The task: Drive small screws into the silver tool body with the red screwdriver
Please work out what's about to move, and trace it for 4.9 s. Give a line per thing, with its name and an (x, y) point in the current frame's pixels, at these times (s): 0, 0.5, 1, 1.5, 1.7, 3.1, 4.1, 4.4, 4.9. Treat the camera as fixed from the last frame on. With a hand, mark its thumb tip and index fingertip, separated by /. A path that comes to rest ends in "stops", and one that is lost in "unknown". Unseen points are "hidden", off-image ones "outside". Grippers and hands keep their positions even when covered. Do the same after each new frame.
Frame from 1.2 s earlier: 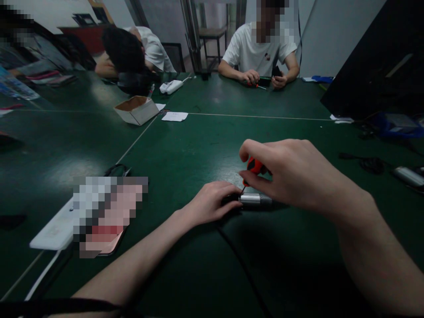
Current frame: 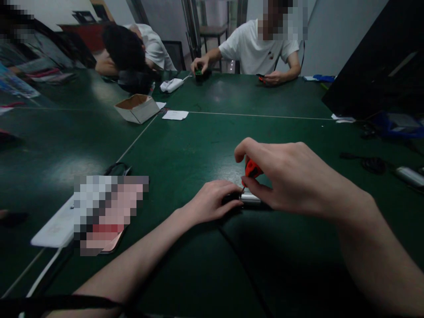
red and black screwdriver: (250, 170) (252, 169) (252, 171) (253, 170) (254, 171) (249, 167) (249, 147) (247, 146) (251, 148)
right hand: (248, 177)/(240, 163) (248, 172)/(246, 163) (246, 175)/(250, 170) (246, 176)/(250, 169) (250, 180)/(251, 171) (242, 169)/(239, 154) (240, 142)/(248, 126) (247, 138)/(245, 123) (244, 141)/(250, 124)

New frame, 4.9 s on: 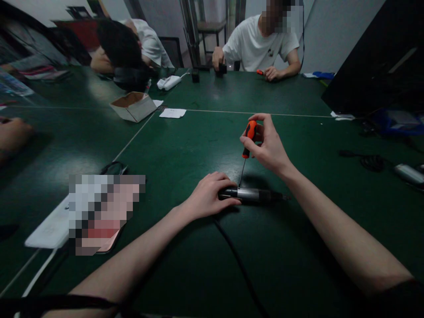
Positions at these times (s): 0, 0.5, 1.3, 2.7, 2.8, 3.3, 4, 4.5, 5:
right hand: (241, 139)/(248, 122) (240, 141)/(246, 123) (237, 141)/(243, 123) (241, 138)/(250, 122) (241, 138)/(246, 123) (240, 137)/(253, 123) (241, 136)/(254, 121) (241, 136)/(244, 122) (242, 136)/(238, 122)

